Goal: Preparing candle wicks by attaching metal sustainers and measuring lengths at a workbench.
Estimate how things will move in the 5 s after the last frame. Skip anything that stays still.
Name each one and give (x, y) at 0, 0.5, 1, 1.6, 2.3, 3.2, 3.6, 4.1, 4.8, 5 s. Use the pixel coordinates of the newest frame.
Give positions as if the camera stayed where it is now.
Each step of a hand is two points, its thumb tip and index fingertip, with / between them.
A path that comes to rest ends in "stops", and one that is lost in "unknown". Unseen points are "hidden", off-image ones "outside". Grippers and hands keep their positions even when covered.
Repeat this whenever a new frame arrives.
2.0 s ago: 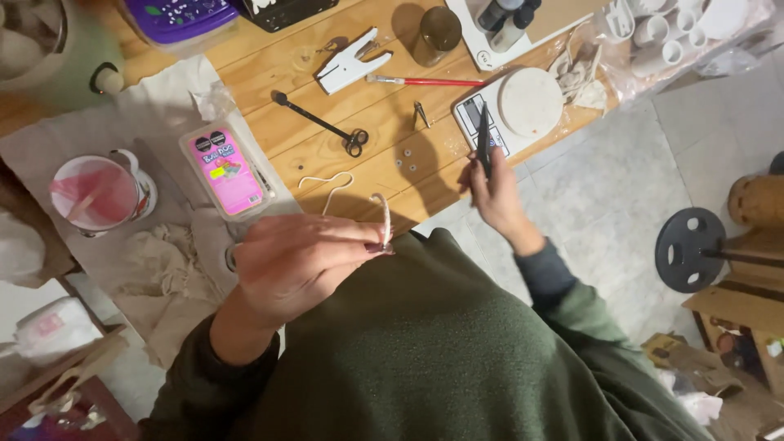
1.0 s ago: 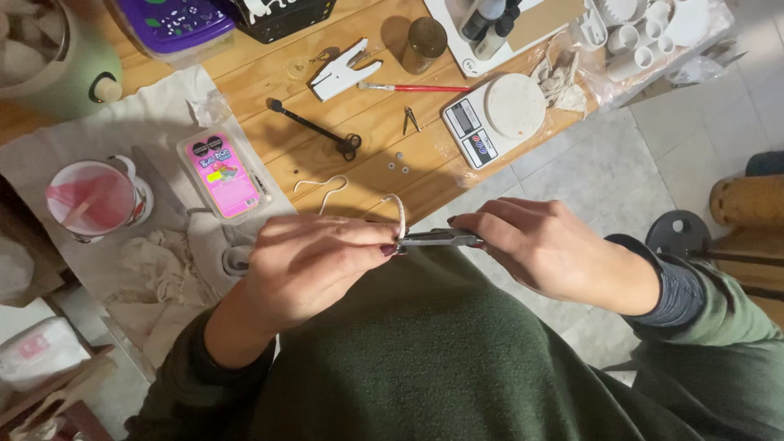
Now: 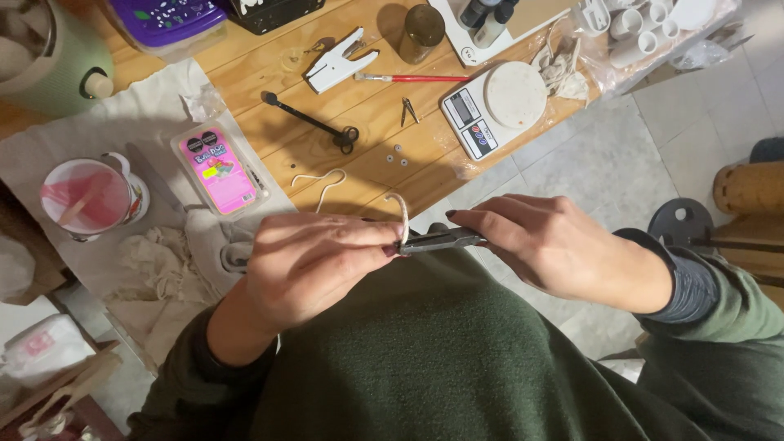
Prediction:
needle-nose pliers: (451, 239) (452, 238) (453, 236) (454, 239) (453, 241) (495, 217) (441, 169) (437, 151) (414, 196) (409, 198)
short white wick with metal sustainer: (404, 217) (403, 215) (400, 213) (404, 220) (403, 223) (397, 221) (384, 199) (378, 192) (361, 174) (355, 173)
left hand: (387, 256)/(380, 249) (388, 248)/(380, 244) (387, 245)/(378, 241) (395, 250)/(383, 246) (394, 250)/(385, 243) (378, 274)/(389, 252) (389, 228)/(384, 224) (374, 216)/(373, 197) (366, 188)/(364, 182) (365, 188)/(360, 182)
right hand: (492, 243)/(460, 215) (483, 249)/(463, 225) (480, 246)/(475, 230) (473, 252)/(484, 225) (471, 252)/(473, 228) (492, 239)/(486, 234) (419, 236)/(418, 237) (411, 212)/(405, 211) (423, 220)/(416, 178) (421, 225)/(414, 193)

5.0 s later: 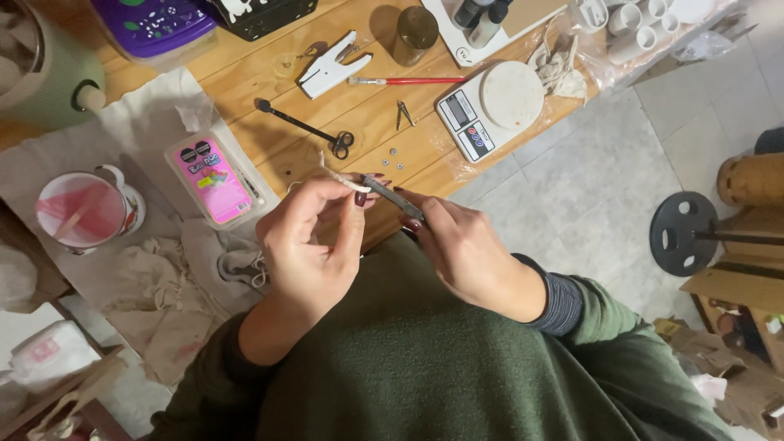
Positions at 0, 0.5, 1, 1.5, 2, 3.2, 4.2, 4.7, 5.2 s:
needle-nose pliers: (403, 203) (402, 204) (461, 134) (392, 127) (423, 121) (399, 189) (416, 195) (420, 197) (428, 200)
short white wick with metal sustainer: (347, 181) (346, 181) (365, 181) (370, 182) (389, 158) (394, 197) (397, 211) (405, 212) (399, 228)
left hand: (357, 196)/(352, 190) (356, 194)/(353, 190) (360, 195)/(369, 192) (358, 191)/(376, 192) (360, 192)/(362, 180) (349, 198)/(344, 187) (363, 200)/(355, 195) (376, 201)/(368, 198) (372, 210)/(365, 209)
right hand: (416, 229)/(408, 199) (405, 224)/(417, 212) (434, 177)/(420, 174) (398, 181)/(392, 184) (393, 179)/(388, 176) (413, 207)/(406, 192) (441, 202)/(438, 187) (432, 204)/(436, 194) (452, 206)/(446, 188)

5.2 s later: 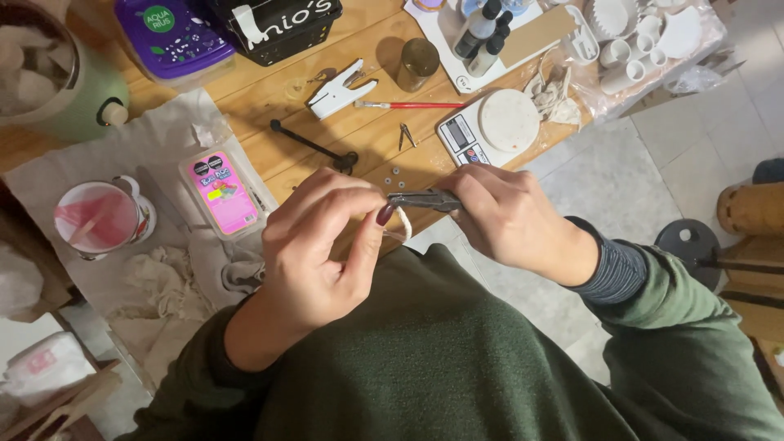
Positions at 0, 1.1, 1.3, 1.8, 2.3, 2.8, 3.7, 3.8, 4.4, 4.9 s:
needle-nose pliers: (434, 201) (434, 207) (440, 201) (442, 199) (469, 146) (436, 180) (430, 169) stops
short white wick with metal sustainer: (405, 222) (403, 232) (403, 235) (402, 232) (400, 219) (399, 196) (396, 150) (392, 159) (412, 102) (424, 66)
left hand: (380, 205)/(375, 203) (389, 213)/(383, 212) (385, 221)/(380, 220) (387, 220)/(378, 220) (383, 209)/(379, 206) (390, 200)/(387, 196) (379, 149)/(377, 143) (369, 152)/(366, 145) (368, 171)/(362, 160) (350, 194)/(347, 185)
right hand: (456, 209)/(451, 190) (448, 202)/(437, 180) (461, 198)/(452, 181) (472, 198)/(475, 186) (468, 173)/(467, 157) (440, 191)/(443, 176) (412, 174)/(402, 151) (413, 181)/(404, 174) (424, 95)/(420, 91) (443, 96)/(450, 89)

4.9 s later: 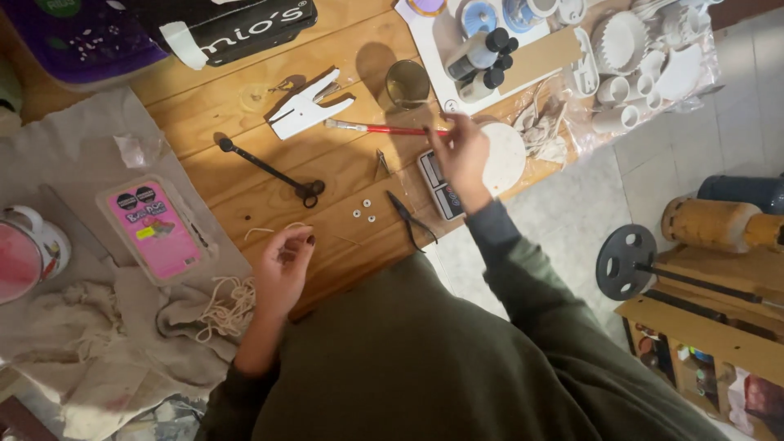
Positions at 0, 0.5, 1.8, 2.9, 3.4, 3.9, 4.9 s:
white wick string: (272, 229) (272, 229) (303, 247) (291, 272) (294, 257) (291, 256) (311, 266)
brown glass jar: (407, 85) (407, 85) hidden (408, 86) outside hidden hidden
gray metal cup: hidden hidden hidden hidden outside outside (357, 171)
left hand: (310, 244)/(307, 231) (251, 269)/(251, 268) (287, 246)/(284, 249) (288, 273)/(295, 268) (288, 256)/(294, 250) (288, 257)/(294, 251) (310, 271)/(314, 267)
right hand: (429, 130)/(438, 123) (391, 252)/(397, 247) (357, 256)/(356, 248) (405, 103)/(414, 46) (370, 4)/outside outside (368, 205)/(361, 193)

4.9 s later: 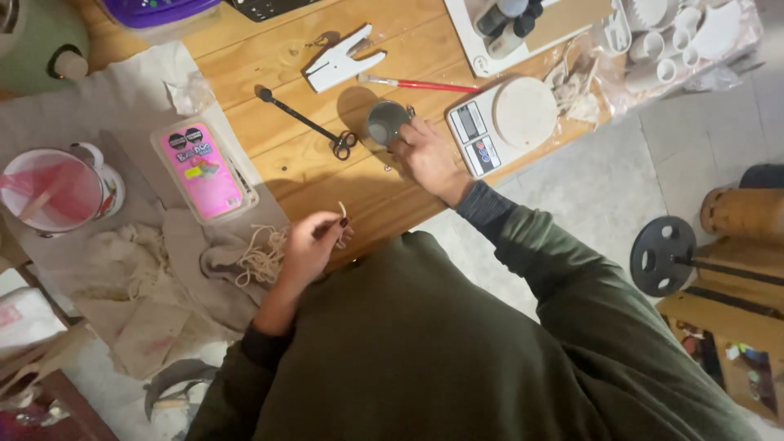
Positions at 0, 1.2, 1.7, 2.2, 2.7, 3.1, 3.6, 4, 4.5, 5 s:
white wick string: (343, 217) (364, 167) (364, 175) (365, 166) (360, 165) (359, 175) (311, 214) (289, 215) (313, 210) (324, 216)
gray metal cup: (387, 124) (379, 129) (373, 160) (379, 137) (379, 120) stops
black wick trimmer scissors: (310, 123) (310, 123) (310, 123) (310, 123) (310, 123) (310, 123) (302, 124) (315, 143) (380, 251) (380, 248)
left hand: (342, 224)/(346, 221) (362, 171)/(366, 170) (355, 187)/(362, 190) (350, 179)/(356, 179) (347, 181)/(351, 182) (348, 201)/(351, 193) (308, 238)/(316, 225) (288, 238)/(293, 217) (300, 249)/(315, 232) (308, 258)/(325, 239)
right hand: (397, 160)/(391, 147) (380, 162)/(380, 155) (393, 148)/(400, 144) (385, 145)/(392, 143) (380, 149)/(378, 145) (373, 159)/(379, 155) (344, 163)/(335, 142) (344, 174)/(349, 167) (433, 281)/(419, 248) (441, 268)/(423, 244)

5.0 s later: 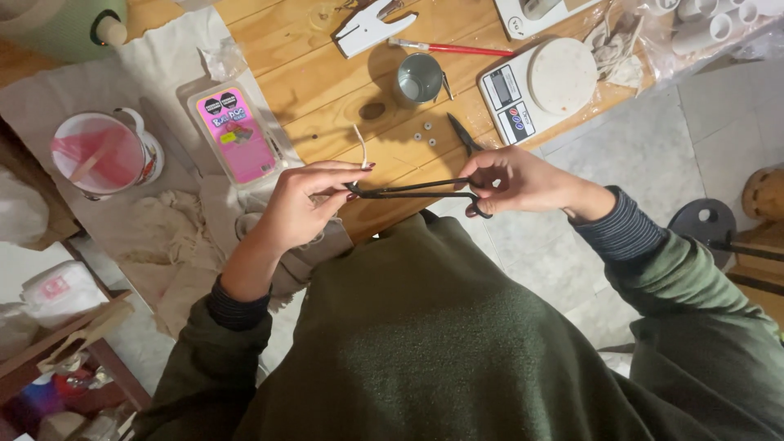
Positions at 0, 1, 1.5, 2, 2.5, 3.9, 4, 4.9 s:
white wick string: (364, 149) (309, 129) (377, 171) (405, 180) (416, 170) (468, 170) (467, 174) (425, 189)
black wick trimmer scissors: (416, 190) (340, 127) (356, 127) stops
small round metal wick sustainer: (432, 142) (432, 142) (432, 142) (432, 142) (432, 142) (454, 164) (454, 166) (408, 169)
left hand: (345, 194)/(364, 172) (317, 170)/(319, 142) (374, 204)/(381, 196) (405, 172)/(405, 164) (411, 164)/(415, 160) (473, 169)/(470, 163) (471, 169)/(465, 163) (420, 177)/(419, 163)
right hand: (479, 210)/(462, 186) (362, 168)/(371, 164) (391, 172)/(376, 174) (411, 191)/(407, 185) (431, 177)/(423, 170) (486, 162)/(464, 157) (485, 163)/(463, 161) (417, 164)/(425, 156)

